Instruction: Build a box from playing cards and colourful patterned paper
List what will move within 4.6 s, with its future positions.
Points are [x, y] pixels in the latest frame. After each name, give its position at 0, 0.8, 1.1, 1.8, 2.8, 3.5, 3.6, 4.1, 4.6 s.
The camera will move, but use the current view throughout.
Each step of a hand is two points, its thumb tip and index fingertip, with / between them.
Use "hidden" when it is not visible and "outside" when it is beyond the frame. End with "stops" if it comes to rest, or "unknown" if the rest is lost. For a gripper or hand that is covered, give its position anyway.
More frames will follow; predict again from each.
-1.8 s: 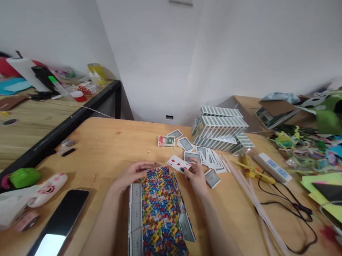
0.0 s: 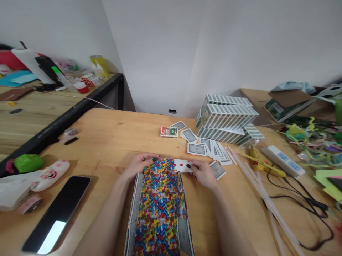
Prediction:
colourful patterned paper and card box panel: [159, 208] [156, 209] [158, 208] [164, 207] [174, 207] [172, 207] [173, 207] [173, 209] [172, 212]
red hearts playing card: [182, 166] [182, 168] [181, 168] [180, 166] [171, 158] [175, 161] [176, 160] [171, 164] [167, 168]
left hand: [156, 160]/[158, 158] [158, 160]/[160, 157] [159, 160]/[161, 158] [162, 164]/[164, 159] [162, 165]/[158, 170] [166, 166]/[163, 171] [166, 165]/[163, 171] [167, 166]/[163, 172] [166, 169]/[166, 171]
right hand: [187, 165]/[189, 172] [186, 166]/[190, 175] [183, 167]/[186, 175] [180, 166]/[179, 170] [179, 165]/[175, 166] [170, 165]/[167, 165] [170, 165]/[166, 166] [170, 164]/[164, 168] [168, 164]/[162, 170]

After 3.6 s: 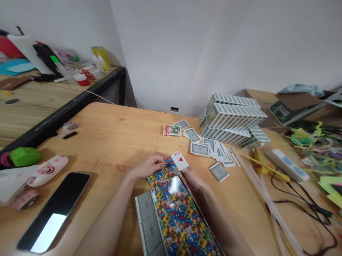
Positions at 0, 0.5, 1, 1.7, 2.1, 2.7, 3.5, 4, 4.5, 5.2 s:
red hearts playing card: [179, 161] [174, 165] [170, 168] stops
right hand: [173, 165]/[169, 166] [174, 164]/[167, 168] [171, 164]/[164, 170] [174, 164]/[167, 160] [174, 164]/[168, 159] [174, 162]/[169, 161] [174, 161]/[168, 160] [174, 165]/[169, 162] [176, 167]/[171, 166] [180, 171]/[171, 166]

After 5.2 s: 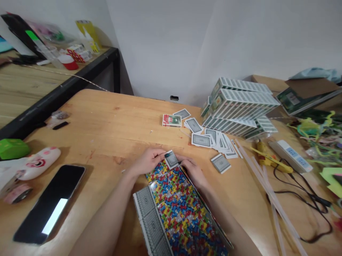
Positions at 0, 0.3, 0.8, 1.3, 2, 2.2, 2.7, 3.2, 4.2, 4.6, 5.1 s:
colourful patterned paper and card box panel: [180, 206] [181, 205] [179, 205] [179, 206] [182, 209] [182, 209] [177, 215] [178, 211] [178, 207] [181, 209] [182, 209]
red hearts playing card: [171, 159] [171, 158] [171, 157] [172, 158] [176, 160] [173, 160] [175, 166] [176, 162] [179, 153] hidden hidden
left hand: [167, 156]/[168, 162] [166, 155]/[168, 160] [167, 154]/[167, 160] [168, 154]/[168, 161] [163, 167]/[176, 149] [161, 168]/[174, 151] [170, 165]/[178, 163] [176, 163]/[178, 165] [178, 151]/[177, 156] [174, 159]/[176, 163] [171, 159]/[176, 163]
right hand: [180, 163]/[171, 158] [180, 164]/[170, 156] [179, 160]/[172, 155] [180, 162]/[170, 155] [186, 175]/[175, 153] [184, 175]/[175, 152] [186, 175]/[175, 170] [191, 166]/[181, 164] [202, 162]/[193, 156] [193, 159]/[187, 155] [194, 166]/[191, 172]

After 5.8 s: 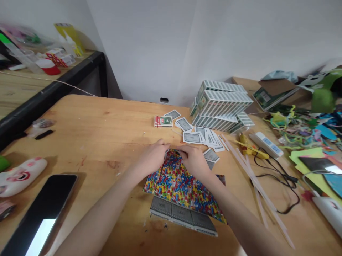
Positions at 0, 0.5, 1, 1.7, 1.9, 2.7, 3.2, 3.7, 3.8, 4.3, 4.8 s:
colourful patterned paper and card box panel: [181, 187] [181, 183] [181, 183] [184, 181] [183, 181] [183, 183] [183, 181] [183, 181] [182, 181] [181, 181] [178, 177]
red hearts playing card: hidden [167, 147] [167, 145] [163, 146] [163, 147] [163, 148] [163, 146] [163, 146] [162, 147] [163, 147] [151, 150]
left hand: [162, 152]/[171, 151] [165, 145]/[168, 147] [165, 145]/[168, 146] [181, 188]/[184, 170] [182, 193]/[185, 169] [182, 195]/[186, 173] [182, 185]/[184, 169] [181, 187]/[183, 168] [181, 188]/[184, 168] [184, 194]/[185, 166] [181, 184]/[177, 163]
right hand: [182, 152]/[175, 150] [181, 147]/[175, 147] [180, 146]/[176, 146] [185, 154]/[180, 151] [187, 158]/[182, 154] [185, 158]/[178, 146] [183, 158]/[179, 142] [181, 159]/[179, 143] [181, 159]/[179, 143] [195, 171]/[191, 168] [187, 176]/[182, 163]

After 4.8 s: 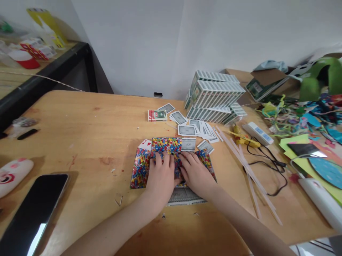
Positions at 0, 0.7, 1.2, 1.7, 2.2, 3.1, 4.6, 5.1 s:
left hand: [177, 176]/[173, 156] [171, 167]/[169, 155] [173, 168]/[168, 155] [173, 166]/[168, 153] stops
right hand: [182, 168]/[178, 156] [181, 166]/[178, 155] [180, 166]/[178, 154] [179, 165]/[177, 152] [179, 163]/[177, 152] [179, 159]/[178, 149] stops

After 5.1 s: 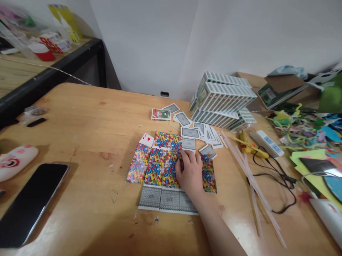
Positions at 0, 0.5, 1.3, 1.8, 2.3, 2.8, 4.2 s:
colourful patterned paper and card box panel: [172, 170] [170, 171] [171, 177] [174, 178] [178, 173] [184, 175] [185, 175]
red hearts playing card: [147, 140] [146, 140] [155, 143] [156, 144] hidden hidden hidden
right hand: [180, 161]/[179, 151] [184, 156]/[178, 150] [173, 137]/[168, 138] [180, 138]/[175, 140] [172, 142]/[165, 145] [171, 146]/[167, 148] [172, 144]/[168, 146]

